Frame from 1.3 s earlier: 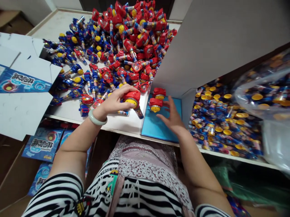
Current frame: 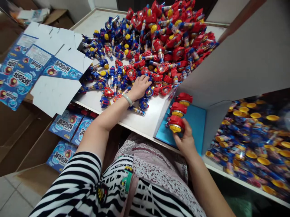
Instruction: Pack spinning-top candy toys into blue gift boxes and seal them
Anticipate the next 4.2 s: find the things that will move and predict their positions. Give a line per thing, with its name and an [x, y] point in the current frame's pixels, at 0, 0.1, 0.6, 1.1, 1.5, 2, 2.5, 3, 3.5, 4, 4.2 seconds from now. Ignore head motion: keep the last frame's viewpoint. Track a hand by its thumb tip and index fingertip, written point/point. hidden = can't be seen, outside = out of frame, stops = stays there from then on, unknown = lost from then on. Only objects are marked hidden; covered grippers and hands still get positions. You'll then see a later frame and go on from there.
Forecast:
red spinning-top toy: hidden hidden hidden hidden [184, 146] [170, 138] stops
blue spinning-top toy: [149, 92] [149, 92] [152, 92] [155, 92] [159, 92] [151, 96] [210, 129] [209, 107] [205, 104] [206, 102] [203, 105]
blue spinning-top toy: hidden hidden hidden hidden hidden hidden [146, 91] [145, 89] [150, 96] [180, 92] [185, 96]
left hand: [144, 87]/[150, 83] [148, 84]/[155, 79] [161, 89]/[156, 87] [150, 89]/[155, 84] [151, 92]/[155, 87] [153, 112]/[151, 109] [172, 122]/[179, 116] [137, 101]/[143, 98] [153, 102]/[151, 99] [176, 105]/[173, 102] [179, 109]/[175, 105]
right hand: [173, 131]/[183, 120] [180, 132]/[190, 121] [189, 122]/[190, 114] unknown

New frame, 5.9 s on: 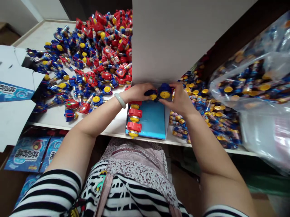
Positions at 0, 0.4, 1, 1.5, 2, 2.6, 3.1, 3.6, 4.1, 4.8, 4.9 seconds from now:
blue spinning-top toy: [107, 90] [107, 90] [107, 90] [107, 90] [104, 97] [113, 86] [159, 107] [150, 107] stops
blue spinning-top toy: [90, 113] [90, 113] [90, 113] [90, 113] [90, 113] [90, 113] [94, 113] [91, 113] [140, 101] [168, 109] [169, 108]
left hand: [151, 96]/[155, 91] [151, 91]/[154, 91] [151, 91]/[155, 90] [152, 91]/[156, 90] [108, 92]/[109, 86] [96, 85]/[95, 77] [97, 109]/[88, 103] [94, 113]/[88, 105] [138, 112]/[138, 82] [151, 108]/[154, 105] [151, 108]/[154, 104]
right hand: [161, 98]/[167, 84] [162, 96]/[162, 86] [159, 94]/[158, 87] [153, 97]/[159, 88] [152, 97]/[148, 91] [113, 92]/[115, 70] [156, 111]/[158, 97] [152, 111]/[146, 98] [136, 116]/[144, 81] [166, 113]/[172, 104] [166, 112]/[173, 104]

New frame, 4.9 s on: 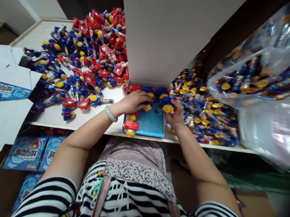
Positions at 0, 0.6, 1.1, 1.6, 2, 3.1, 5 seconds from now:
blue spinning-top toy: [167, 105] [159, 103] stops
blue spinning-top toy: [94, 99] [94, 99] [95, 96] [127, 107] [159, 118] [147, 117] [147, 117]
blue spinning-top toy: hidden [107, 81] [107, 81] [109, 80] [114, 87] [159, 120] [146, 132]
left hand: [148, 106]/[152, 102] [134, 96]/[138, 89] [96, 99]/[100, 91] [108, 82]/[108, 72] [115, 91]/[115, 86] [115, 98]/[114, 83] [107, 87]/[101, 91]
right hand: [164, 111]/[170, 101] [158, 109]/[159, 99] unknown

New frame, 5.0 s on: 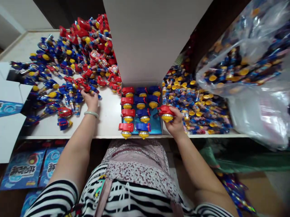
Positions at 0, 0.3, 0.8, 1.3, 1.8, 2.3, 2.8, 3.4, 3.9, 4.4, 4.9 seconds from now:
blue gift box: [141, 96] [141, 96] [141, 96] [141, 96] [141, 96] [141, 96] [141, 96] [145, 102] stops
red spinning-top toy: [166, 113] [164, 112] [160, 112] [156, 115] [156, 115] [156, 115] [156, 115] [156, 115] hidden hidden hidden
red spinning-top toy: [82, 84] [81, 86] [78, 79] [123, 87] [181, 125] [160, 130] stops
left hand: [100, 90]/[95, 95] [90, 90]/[88, 96] [90, 93]/[87, 96] [121, 105]/[120, 101] [138, 114]/[144, 110] [141, 118]/[146, 115] [79, 5]/[113, 25] [126, 93]/[123, 73] [125, 110]/[122, 94] [123, 115]/[123, 99] [124, 118]/[124, 102]
right hand: [162, 117]/[168, 107] [161, 118]/[166, 107] [160, 116]/[161, 106] [156, 123]/[160, 104] [172, 129]/[185, 115] [159, 132]/[161, 123] [200, 48]/[184, 48] [160, 93]/[169, 73] [166, 110]/[164, 92] [166, 113]/[163, 98] [163, 114]/[160, 103]

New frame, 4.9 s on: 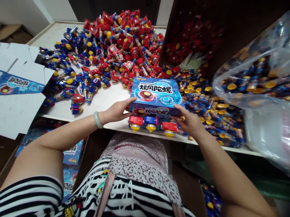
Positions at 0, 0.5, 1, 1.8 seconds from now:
left hand: [133, 112]/[136, 97] [133, 114]/[136, 105] [129, 115]/[134, 106] [127, 76]/[132, 75]
right hand: [173, 116]/[171, 104] [168, 119]/[167, 110] [170, 121]/[173, 107] [170, 132]/[168, 128]

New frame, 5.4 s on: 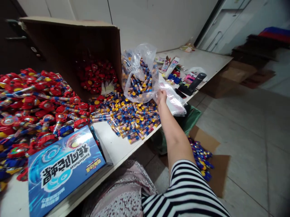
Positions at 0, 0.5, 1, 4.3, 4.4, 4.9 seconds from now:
blue gift box: [67, 169] [67, 169] [67, 170] [83, 159] stops
clear plastic bag: hidden [118, 88] hidden [63, 113] [61, 113] [57, 114]

